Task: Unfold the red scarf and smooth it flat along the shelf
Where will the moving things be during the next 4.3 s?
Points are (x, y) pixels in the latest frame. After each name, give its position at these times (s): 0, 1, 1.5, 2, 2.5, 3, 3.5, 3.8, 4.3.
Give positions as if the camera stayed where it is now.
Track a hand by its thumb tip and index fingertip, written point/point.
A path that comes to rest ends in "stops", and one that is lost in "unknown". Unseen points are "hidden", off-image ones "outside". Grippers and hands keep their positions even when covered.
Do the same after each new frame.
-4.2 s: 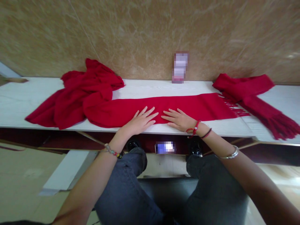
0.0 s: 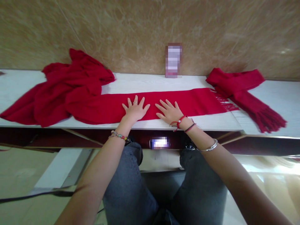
left hand: (149, 104)/(143, 98) (144, 100)/(140, 93) (137, 101)/(133, 96) (149, 104)/(144, 97) (143, 107)/(138, 101) (154, 106)/(150, 99) (153, 104)/(148, 98) (153, 104)/(149, 97) (154, 105)/(151, 99)
right hand: (157, 112)/(155, 103) (153, 101)/(151, 92) (174, 99)/(173, 93) (161, 105)/(161, 96) (185, 108)/(183, 100) (166, 109)/(164, 102) (177, 108)/(175, 101) (175, 105)/(174, 96) (173, 109)/(171, 102)

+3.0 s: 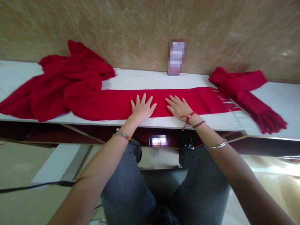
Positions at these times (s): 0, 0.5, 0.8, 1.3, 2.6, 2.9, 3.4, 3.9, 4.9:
left hand: (156, 103)/(151, 96) (155, 102)/(150, 95) (155, 102)/(150, 93) (155, 102)/(152, 96) (157, 103)/(155, 95) (157, 103)/(157, 97) (157, 101)/(155, 93) (153, 107)/(151, 99) (141, 96)/(134, 92)
right hand: (168, 107)/(166, 99) (179, 106)/(177, 99) (177, 103)/(176, 94) (175, 107)/(173, 100) (171, 107)/(170, 98) (171, 109)/(168, 100) (175, 101)/(176, 93) (176, 106)/(174, 99) (182, 100)/(180, 93)

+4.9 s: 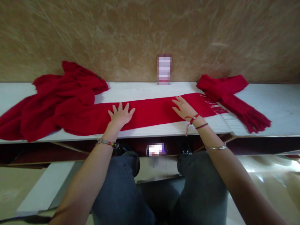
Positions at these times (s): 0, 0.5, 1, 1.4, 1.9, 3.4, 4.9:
long red fringed scarf: (138, 114) (140, 114) (141, 115) (142, 115) (141, 115) (132, 111) (132, 105)
left hand: (134, 108)/(127, 103) (153, 102)/(154, 98) (155, 101)/(155, 100) (155, 101)/(157, 99) (156, 99)/(157, 100) (192, 76)/(194, 76) (165, 112)/(176, 109)
right hand: (173, 108)/(171, 102) (169, 122)/(164, 122) (173, 121)/(170, 120) (171, 118)/(168, 118) (171, 120)/(171, 123) (218, 99)/(212, 95) (197, 112)/(191, 108)

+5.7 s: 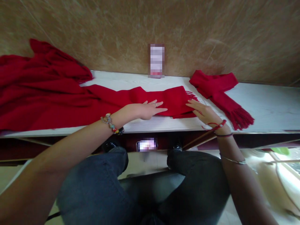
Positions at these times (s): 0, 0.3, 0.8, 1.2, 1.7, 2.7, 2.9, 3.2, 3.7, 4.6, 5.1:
long red fringed scarf: (117, 101) (116, 101) (119, 104) stops
left hand: (147, 115)/(166, 111) (157, 118)/(169, 111) (180, 109)/(182, 101) (181, 110)/(180, 99) (177, 105)/(173, 95) (178, 108)/(178, 98) (179, 111)/(178, 99) (180, 113)/(180, 100) (179, 111)/(181, 102) (173, 106)/(175, 98) (177, 108)/(180, 99)
right hand: (193, 111)/(183, 106) (192, 115)/(183, 111) (196, 117)/(186, 113) (199, 108)/(193, 109) (180, 94)/(179, 91) (183, 108)/(182, 100) (185, 110)/(184, 103) (191, 106)/(189, 97) (194, 106)/(191, 98) (185, 93)/(184, 89) (191, 89)/(190, 81)

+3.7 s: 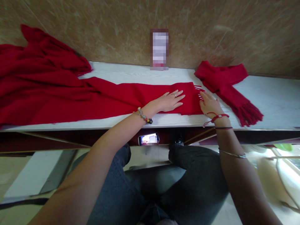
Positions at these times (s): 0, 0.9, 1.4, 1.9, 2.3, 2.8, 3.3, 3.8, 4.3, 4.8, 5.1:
left hand: (183, 106)/(185, 96) (177, 101)/(179, 92) (181, 103)/(184, 94) unknown
right hand: (199, 100)/(196, 92) (190, 87)/(189, 82) (196, 82)/(195, 73) (195, 85)/(196, 80) (197, 86)/(195, 80) (198, 84)/(195, 77) (197, 85)/(194, 77) (192, 88)/(189, 86) (196, 94)/(192, 86) (203, 100)/(200, 92) (197, 101)/(192, 95)

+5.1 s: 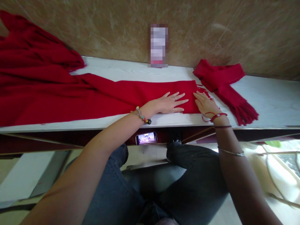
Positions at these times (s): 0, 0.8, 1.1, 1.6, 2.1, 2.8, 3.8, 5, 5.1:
right hand: (195, 101)/(191, 94) (205, 100)/(200, 93) (198, 96)/(193, 90) (192, 101)/(187, 97) (190, 110)/(186, 108) (200, 106)/(194, 106) (199, 107)/(193, 106) (204, 108)/(198, 110) (205, 109)/(199, 111)

